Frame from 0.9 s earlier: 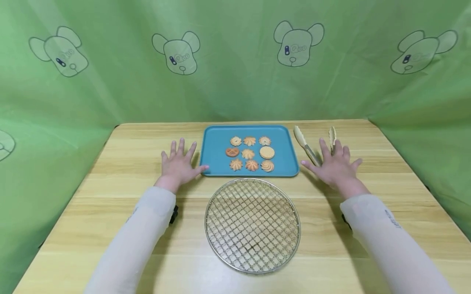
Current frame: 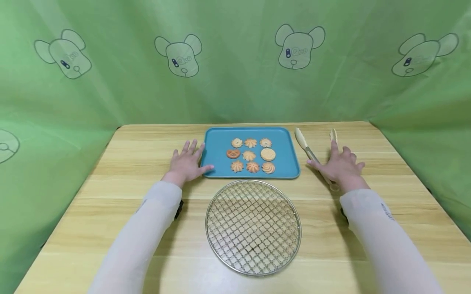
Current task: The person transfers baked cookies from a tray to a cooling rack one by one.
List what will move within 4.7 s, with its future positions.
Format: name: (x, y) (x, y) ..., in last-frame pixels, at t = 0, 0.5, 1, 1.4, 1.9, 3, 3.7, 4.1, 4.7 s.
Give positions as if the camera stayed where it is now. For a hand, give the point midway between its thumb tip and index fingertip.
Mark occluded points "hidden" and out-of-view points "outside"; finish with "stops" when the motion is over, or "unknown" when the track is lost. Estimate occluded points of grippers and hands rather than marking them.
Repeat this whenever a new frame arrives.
cream-tipped metal tongs: (322, 155) (322, 155) (322, 155) (323, 156) (324, 155) (327, 150) (318, 150) (315, 155) (310, 159)
right hand: (332, 149) (334, 151) (332, 156) (333, 158) (335, 159) (339, 149) (330, 148) (327, 151) (320, 158)

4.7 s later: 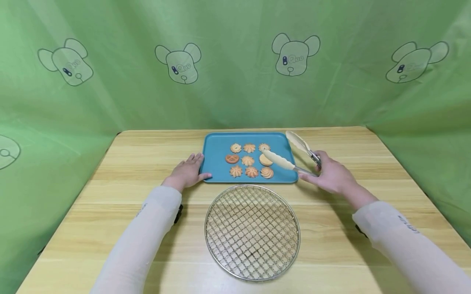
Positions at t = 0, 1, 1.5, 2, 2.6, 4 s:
cream-tipped metal tongs: (308, 163) (303, 169) stops
right hand: (317, 162) (313, 168) (312, 170) stops

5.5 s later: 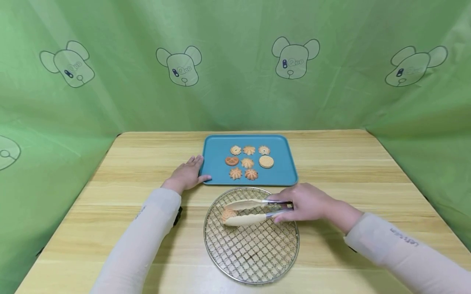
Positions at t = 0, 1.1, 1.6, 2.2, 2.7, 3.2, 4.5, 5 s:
cream-tipped metal tongs: (269, 209) (260, 223) (260, 224) (260, 220) (262, 215) (268, 204) (279, 177) (280, 176)
round swirl cookie: (229, 216) (220, 237) (221, 240) stops
right hand: (282, 209) (272, 224) (273, 224) (273, 218) (274, 212) (280, 203) (293, 177) (294, 175)

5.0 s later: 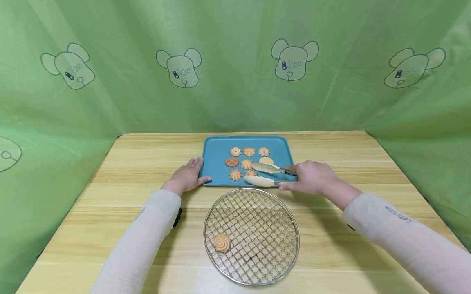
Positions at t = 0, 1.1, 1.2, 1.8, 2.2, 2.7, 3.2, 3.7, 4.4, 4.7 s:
cream-tipped metal tongs: (280, 177) (280, 177) (280, 177) (282, 176) (278, 178) (271, 186) (265, 195) (260, 204) (257, 211) (257, 211)
browned flower-shaped cookie: (251, 175) (252, 174) (252, 174) (250, 173) (245, 173) (235, 182) (228, 194) (223, 209) (221, 218) (221, 220)
right hand: (293, 176) (294, 177) (295, 177) (296, 177) (292, 179) (286, 187) (280, 195) (275, 206) (271, 211) (271, 212)

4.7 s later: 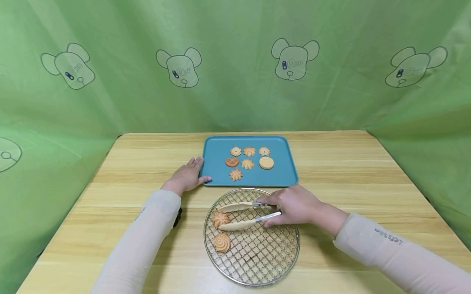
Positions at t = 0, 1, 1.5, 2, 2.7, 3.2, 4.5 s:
cream-tipped metal tongs: (258, 212) (261, 201) (265, 191) (265, 182) (263, 177) stops
right hand: (272, 212) (274, 200) (277, 189) (278, 181) (275, 177) stops

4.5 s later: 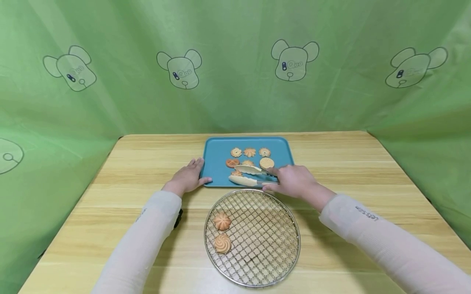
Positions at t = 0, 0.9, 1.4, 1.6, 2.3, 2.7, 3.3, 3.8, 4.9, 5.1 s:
cream-tipped metal tongs: (262, 178) (267, 180) (269, 192) (270, 198) (278, 216) (279, 227) (277, 235) (277, 236) (274, 208) (272, 202)
golden flower-shaped cookie: (237, 175) (236, 176) (234, 190) (234, 197) (236, 224) (240, 242) (244, 256) (246, 259) stops
right hand: (275, 177) (282, 180) (284, 192) (285, 198) (290, 215) (292, 225) (294, 232) (294, 232) (286, 207) (285, 202)

